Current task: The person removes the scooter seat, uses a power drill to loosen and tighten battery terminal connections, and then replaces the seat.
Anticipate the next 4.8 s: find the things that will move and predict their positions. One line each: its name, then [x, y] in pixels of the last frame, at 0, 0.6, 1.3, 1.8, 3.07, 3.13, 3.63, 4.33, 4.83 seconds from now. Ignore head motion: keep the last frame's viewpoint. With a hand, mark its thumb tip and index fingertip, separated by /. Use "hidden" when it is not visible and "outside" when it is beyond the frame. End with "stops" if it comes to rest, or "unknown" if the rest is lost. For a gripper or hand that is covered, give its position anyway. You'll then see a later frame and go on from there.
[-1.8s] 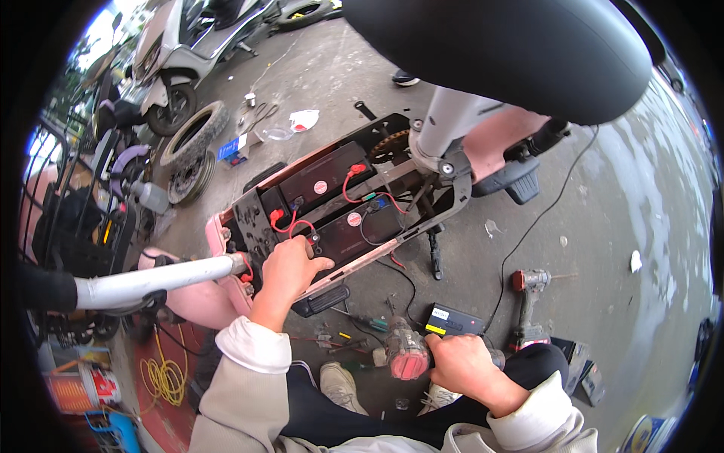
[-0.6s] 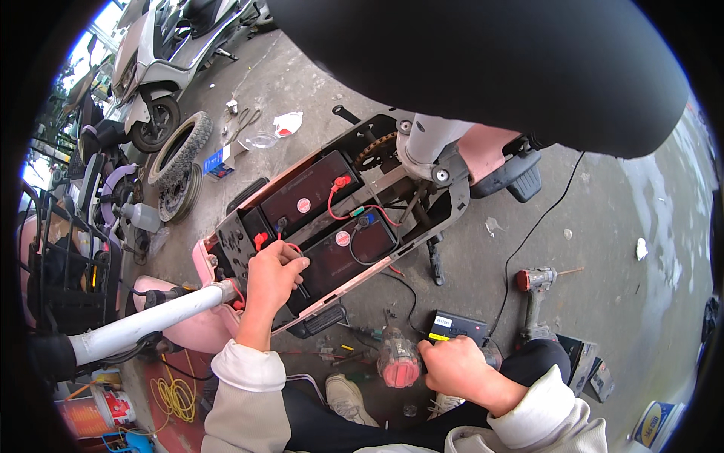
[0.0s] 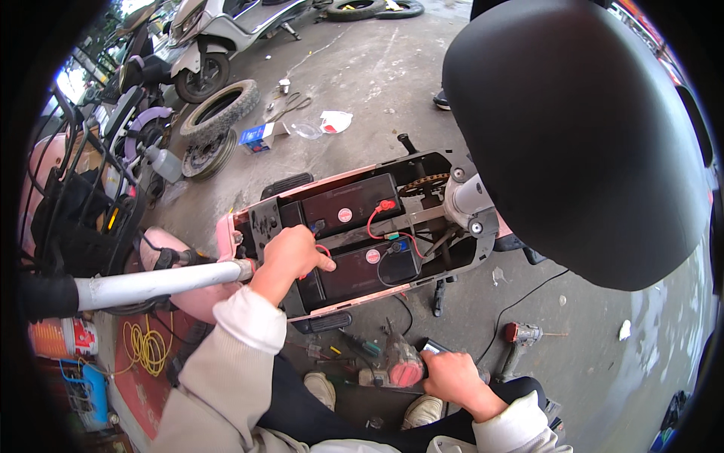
grey cordless drill with red rear cap and dark handle: [406, 362] [414, 343] [418, 345] [422, 356] [459, 304] stops
left hand: [328, 269]/[305, 260] [323, 263]/[303, 256] [320, 269]/[299, 256] [334, 259]/[319, 262] [378, 422]/[379, 419] [376, 422]/[378, 419] [362, 404]/[372, 395] [380, 439]/[387, 425] [215, 436]/[207, 423]
right hand: [430, 375]/[431, 365] [435, 349]/[435, 342] [439, 351]/[439, 342] [443, 359]/[444, 351] [493, 332]/[495, 333] [521, 339]/[523, 346] [554, 447]/[556, 445] [471, 424]/[475, 413] [407, 359]/[408, 352]

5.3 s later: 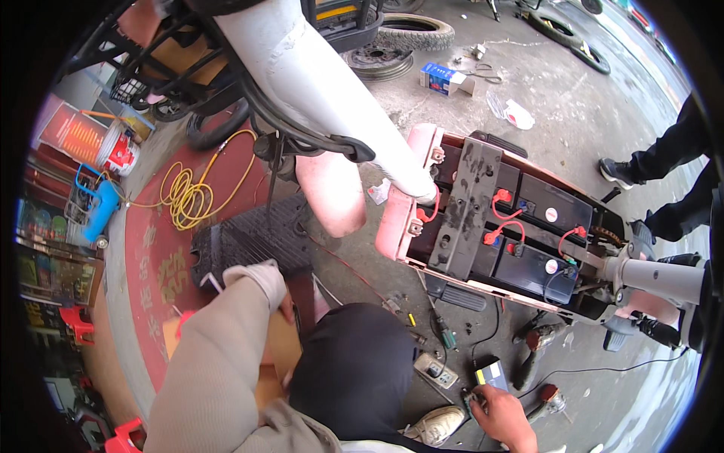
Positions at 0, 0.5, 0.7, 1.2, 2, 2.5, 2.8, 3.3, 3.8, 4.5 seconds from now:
black ribbed scooter footboard cover: [251, 240] [251, 240] [254, 235] [237, 253] [171, 288] [351, 210] [437, 204] [560, 215] [557, 234] [540, 245]
open red and brown cardboard box: [266, 357] [233, 420] [233, 420] [233, 420] [233, 420] [233, 420] hidden hidden hidden hidden
left hand: [300, 314]/[292, 304] [301, 340]/[302, 338] [316, 252]/[320, 232] [234, 304]/[235, 302] unknown
right hand: [472, 404]/[476, 393] [450, 373]/[455, 362] [450, 373]/[457, 361] [450, 410]/[452, 401] [463, 398]/[464, 381] [513, 355]/[505, 318] [580, 321]/[559, 304] [621, 317]/[604, 310] [642, 326]/[631, 318] [625, 323]/[617, 320]

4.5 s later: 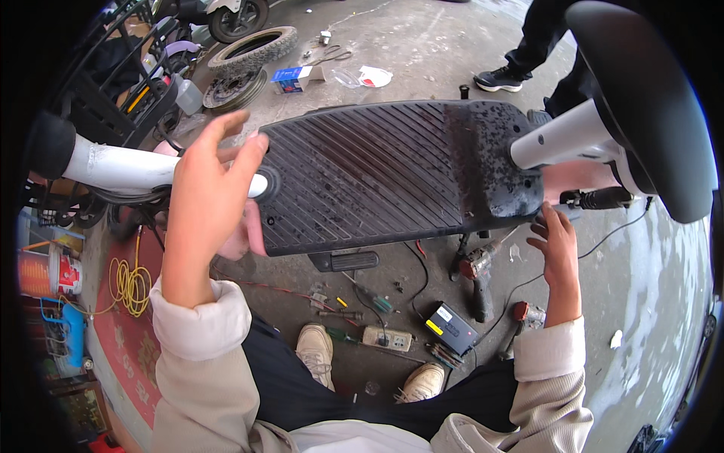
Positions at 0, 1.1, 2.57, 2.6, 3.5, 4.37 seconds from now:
black ribbed scooter footboard cover: [390, 176] [380, 178] [388, 162] [395, 166] [398, 164] [405, 174]
left hand: [261, 143]/[246, 129] [279, 231]/[271, 212] [410, 119]/[395, 96] [418, 122]/[399, 103] [420, 124]/[400, 113] [445, 122]/[422, 111]
right hand: [550, 205]/[544, 207] [353, 146]/[361, 124] [481, 102]/[485, 112] [483, 102]/[486, 111] [495, 87]/[499, 93] [479, 110]/[479, 120]

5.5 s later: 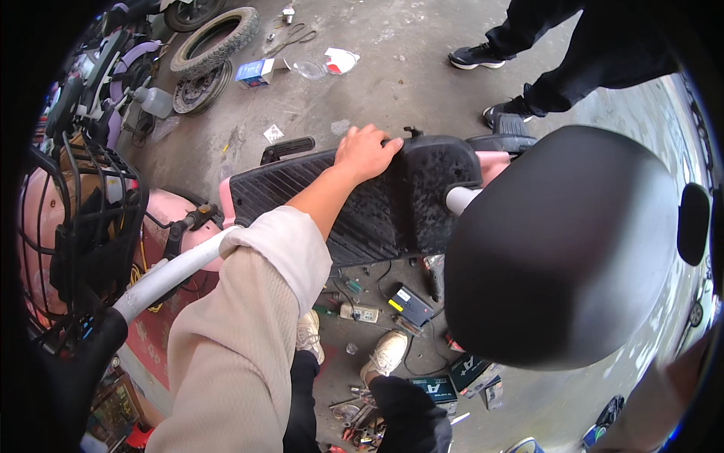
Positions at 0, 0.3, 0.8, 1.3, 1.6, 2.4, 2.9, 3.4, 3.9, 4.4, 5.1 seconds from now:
black ribbed scooter footboard cover: [362, 206] [356, 206] [357, 206] [365, 210] [350, 191] [367, 196] [358, 208] [391, 249] [423, 269] [409, 234] [370, 231]
left hand: [396, 142]/[383, 141] [375, 150]/[371, 148] [383, 153]/[378, 153] [381, 139]/[375, 143] [441, 141]/[435, 140] [392, 131]/[386, 124] [334, 161]/[317, 144] [364, 251]/[383, 235] [373, 245]/[389, 226] [385, 248]/[389, 226] [437, 138]/[428, 118]
right hand: [648, 101]/[637, 88] [463, 31]/[471, 35] [466, 30]/[472, 30] [466, 24]/[476, 28] [477, 27]/[485, 36] [489, 6]/[497, 15] [662, 281]/[667, 274] [482, 240]/[474, 233] [449, 233]/[456, 226] [509, 261]/[517, 256] [483, 212]/[496, 213]

